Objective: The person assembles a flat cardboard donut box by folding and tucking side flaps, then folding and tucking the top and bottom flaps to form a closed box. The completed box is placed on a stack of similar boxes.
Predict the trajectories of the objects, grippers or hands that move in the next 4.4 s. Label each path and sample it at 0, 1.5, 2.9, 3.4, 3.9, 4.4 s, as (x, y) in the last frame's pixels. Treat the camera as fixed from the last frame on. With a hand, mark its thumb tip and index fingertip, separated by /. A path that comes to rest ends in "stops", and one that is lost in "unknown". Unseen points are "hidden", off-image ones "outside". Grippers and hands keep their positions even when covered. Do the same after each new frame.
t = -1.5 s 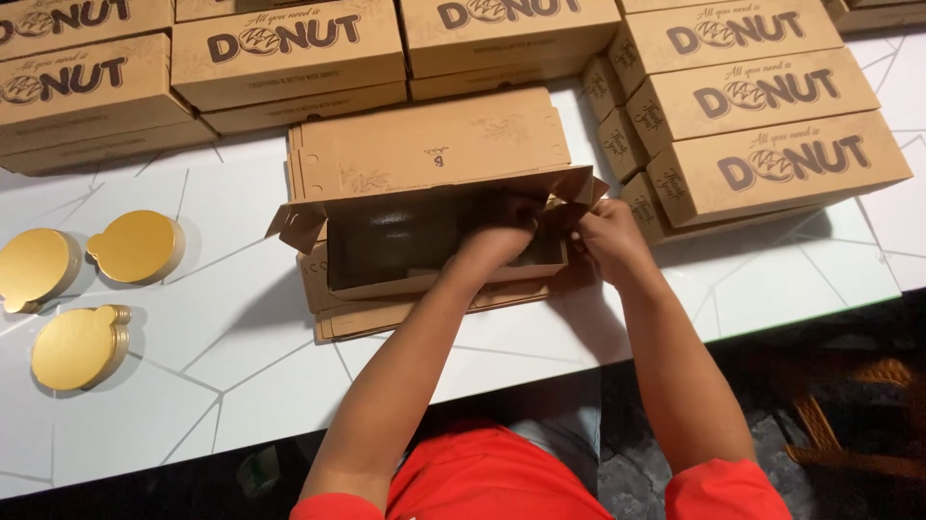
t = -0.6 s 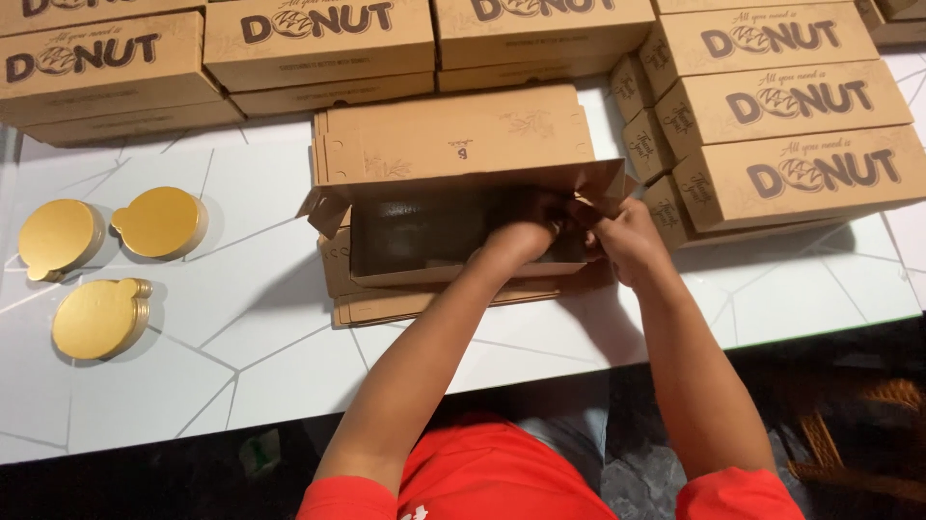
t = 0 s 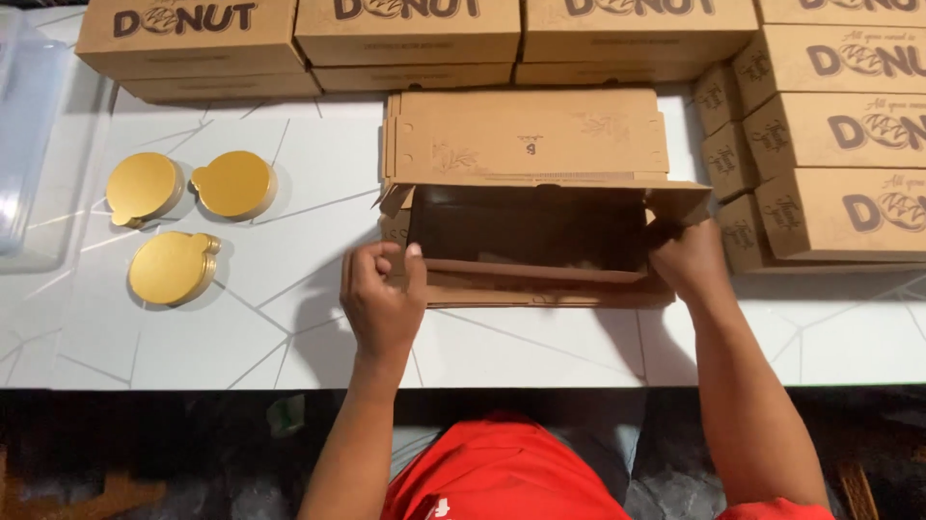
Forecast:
brown cardboard donut box: (532, 234) (533, 209) (537, 222) (529, 223) (529, 234) (541, 220)
left hand: (410, 251)/(395, 252) (420, 198)/(419, 201) (441, 218)/(430, 178) (431, 265)/(433, 179) (447, 319)/(457, 209) (438, 261)/(470, 200)
right hand: (648, 228)/(643, 223) (653, 227)/(651, 214) (630, 241)/(632, 223) (607, 256)/(615, 167) (619, 295)/(606, 212) (696, 240)/(667, 190)

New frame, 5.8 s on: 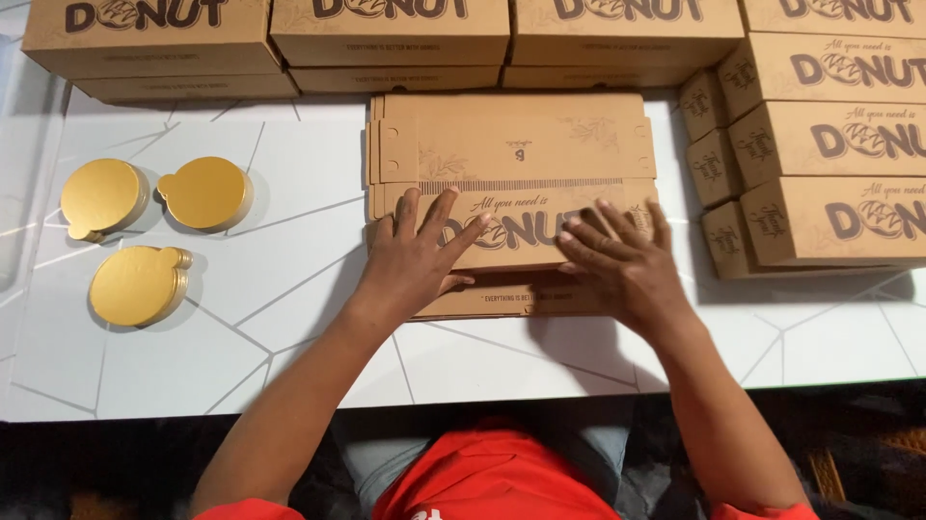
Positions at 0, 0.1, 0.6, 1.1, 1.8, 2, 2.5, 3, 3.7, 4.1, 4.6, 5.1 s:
brown cardboard donut box: (514, 235) (513, 235) (514, 235) (507, 226) (507, 191) (498, 200) (480, 180) (513, 182) (530, 174) stops
left hand: (466, 283)/(485, 219) (460, 282)/(484, 220) (459, 284)/(473, 226) (400, 281)/(400, 198) (414, 247)/(399, 226) (399, 170)/(400, 182) (362, 168)/(374, 145) (381, 149)/(385, 128) (399, 170)/(405, 160) (400, 180)/(402, 153) (398, 164)/(398, 161) (398, 163)/(398, 160)
right hand: (562, 265)/(555, 242) (517, 266)/(507, 247) (592, 269)/(592, 234) (605, 264)/(604, 223) (591, 88)/(628, 110) (545, 125)/(582, 103) (469, 108)/(464, 88) (516, 134)/(508, 149) (442, 193)/(448, 174) (401, 199)/(428, 186) (416, 190)/(426, 192) (418, 190)/(417, 186)

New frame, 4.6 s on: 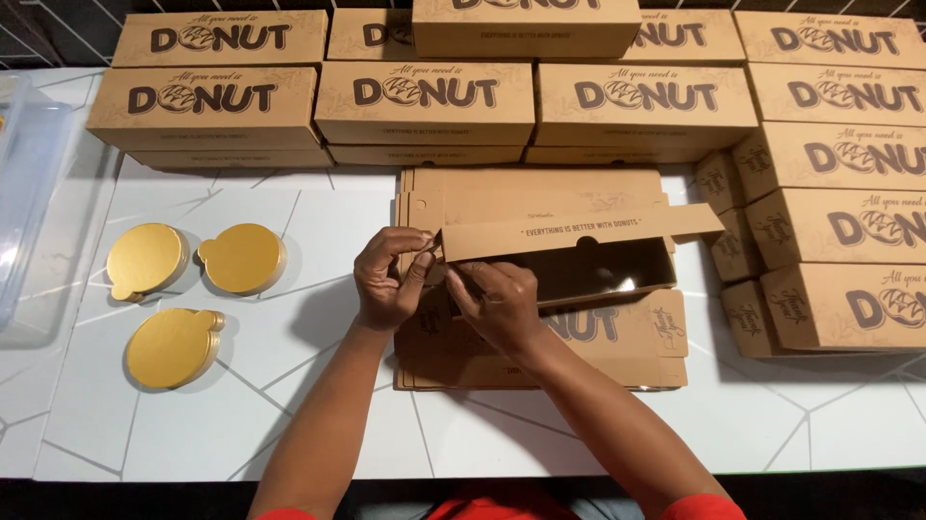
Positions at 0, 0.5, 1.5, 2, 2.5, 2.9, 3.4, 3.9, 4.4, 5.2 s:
left hand: (429, 248)/(429, 245) (430, 250)/(430, 247) (451, 268)/(432, 280) (433, 249)/(420, 272) (430, 250)/(422, 262) (427, 249)/(424, 262) (428, 245)/(425, 249) (439, 251)/(435, 252) (433, 247)/(437, 243) (427, 240)/(433, 225)
right hand: (445, 270)/(454, 272) (447, 270)/(446, 268) (467, 257)/(449, 239) (456, 260)/(450, 267) (453, 257)/(451, 245) (449, 238)/(449, 235) (446, 239)/(446, 233) (443, 235)/(449, 240) (435, 239)/(444, 243) (462, 240)/(476, 255)

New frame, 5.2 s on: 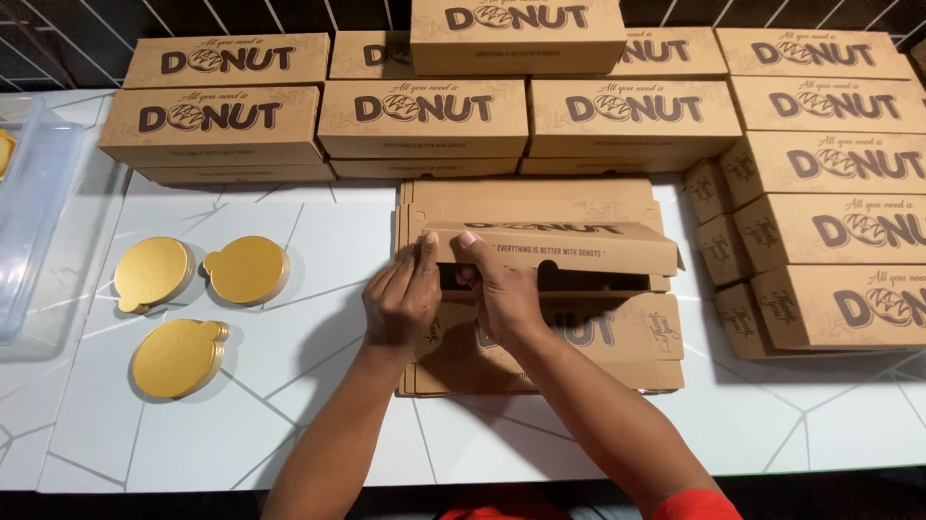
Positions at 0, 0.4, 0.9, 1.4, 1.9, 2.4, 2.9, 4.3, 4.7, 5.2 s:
brown cardboard donut box: (547, 257) (534, 256) (524, 253) (511, 254) (493, 257) (490, 252) (495, 256) (472, 284) (455, 275) (453, 273)
left hand: (429, 248)/(434, 233) (411, 243)/(421, 225) (400, 235)/(412, 218) (540, 232)/(560, 221) (519, 228)/(547, 220) (515, 230)/(545, 216) (550, 228)/(566, 222) (599, 280)/(570, 287) (583, 276)/(576, 267) (569, 272)/(568, 270)
right hand: (462, 248)/(476, 262) (522, 226)/(529, 245) (625, 228)/(627, 256) (603, 237)/(605, 260) (655, 227)/(668, 224) (620, 261)/(625, 213) (625, 248)/(610, 222) (600, 276)/(598, 217) (589, 261)/(589, 244) (589, 260)/(587, 254)

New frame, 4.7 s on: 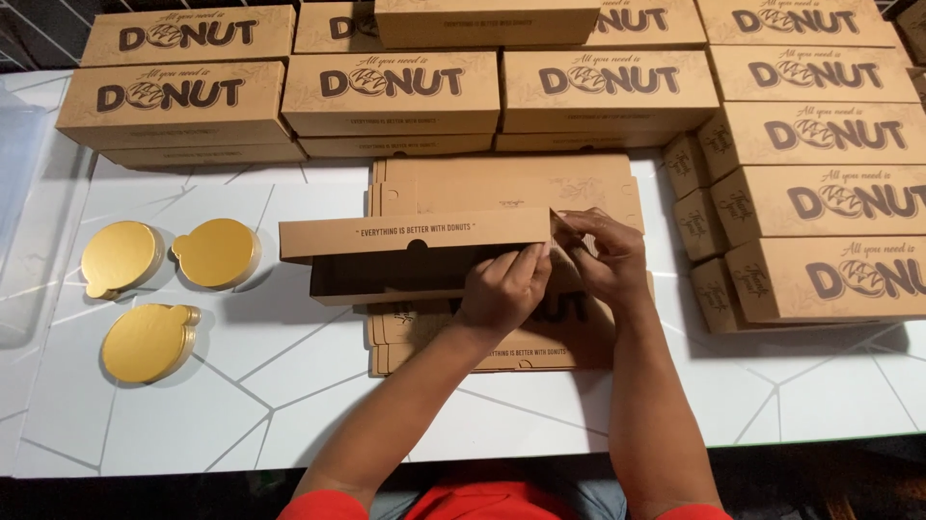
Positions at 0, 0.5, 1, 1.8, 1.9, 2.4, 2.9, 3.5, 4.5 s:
brown cardboard donut box: (420, 254) (416, 253) (415, 255) (420, 255) (418, 249) (423, 251) (470, 252) (487, 256) (494, 252)
left hand: (548, 253)/(541, 244) (534, 249)/(533, 247) (544, 256)/(534, 263) (533, 250)/(527, 263) (527, 251)/(526, 268) (531, 248)/(523, 280) (461, 307)/(475, 316) (369, 270)/(361, 193) (403, 271)/(393, 203)
right hand: (556, 238)/(554, 221) (553, 236)/(551, 230) (546, 242)/(553, 235) (547, 267)/(554, 246) (544, 270)/(552, 247) (539, 265)/(571, 212) (591, 226)/(588, 183) (606, 213)/(606, 184) (605, 235)/(606, 191)

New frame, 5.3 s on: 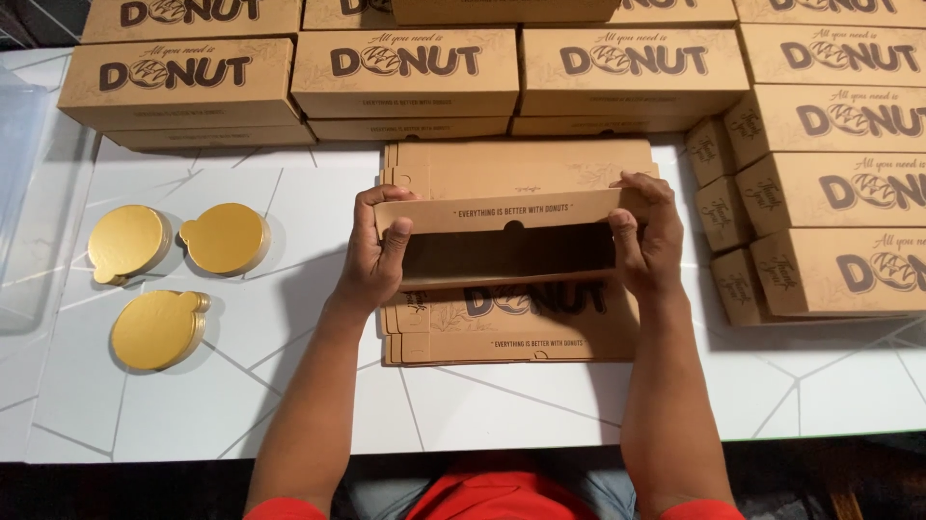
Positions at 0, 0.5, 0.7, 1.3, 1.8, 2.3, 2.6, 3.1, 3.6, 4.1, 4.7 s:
left hand: (404, 223)/(403, 196) (385, 241)/(392, 194) (382, 274)/(406, 211) (407, 315)/(426, 257) (487, 301)/(477, 214) (463, 297)/(472, 209) (461, 297)/(447, 206) (499, 291)/(483, 209) (449, 298)/(427, 207) (414, 293)/(418, 226) (478, 286)/(480, 243)
right hand: (621, 210)/(629, 176) (641, 237)/(627, 177) (624, 238)/(622, 181) (613, 302)/(601, 244) (542, 292)/(545, 224) (507, 298)/(508, 218) (543, 290)/(546, 214) (508, 291)/(514, 222) (565, 289)/(557, 203) (576, 285)/(570, 223) (501, 280)/(497, 241)

